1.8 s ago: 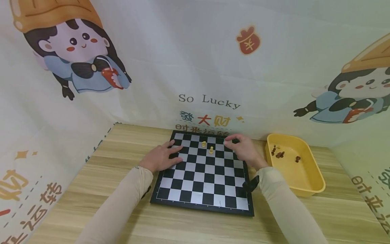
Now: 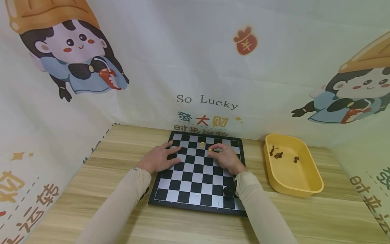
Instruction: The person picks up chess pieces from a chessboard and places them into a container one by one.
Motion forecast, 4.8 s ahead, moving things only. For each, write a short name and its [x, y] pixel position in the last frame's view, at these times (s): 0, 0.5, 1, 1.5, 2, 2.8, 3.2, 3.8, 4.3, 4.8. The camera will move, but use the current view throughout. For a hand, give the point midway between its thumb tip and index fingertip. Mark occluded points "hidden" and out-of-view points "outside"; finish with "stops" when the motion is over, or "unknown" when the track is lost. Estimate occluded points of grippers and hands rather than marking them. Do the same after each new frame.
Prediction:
small gold chess piece: [210, 150] [210, 150] [216, 149] [230, 142] [248, 138] [278, 136] [279, 143] [276, 153] [275, 153] hidden
right hand: [202, 149] [203, 149] [208, 147] [221, 142] [238, 139] [265, 136] [266, 143] [264, 151] [264, 150] [261, 139]

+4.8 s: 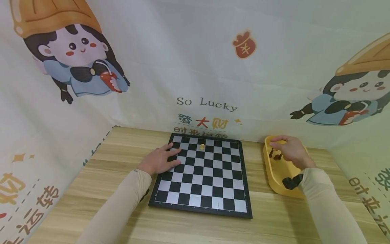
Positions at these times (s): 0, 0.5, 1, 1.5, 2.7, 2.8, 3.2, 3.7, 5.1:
right hand: [260, 141] [242, 139] [226, 141] [210, 143] [196, 145] [196, 145] [196, 145] [195, 146] [201, 148]

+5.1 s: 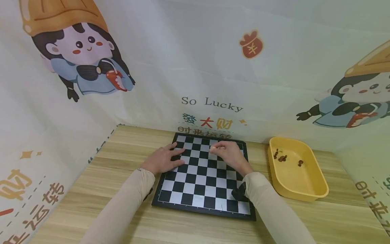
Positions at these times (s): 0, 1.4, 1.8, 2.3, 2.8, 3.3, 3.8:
gold chess piece: [213, 148] [251, 141] [269, 142] [280, 146] [279, 158] [279, 162] hidden
right hand: [205, 148] [240, 142] [257, 142] [268, 145] [267, 158] [267, 160] unknown

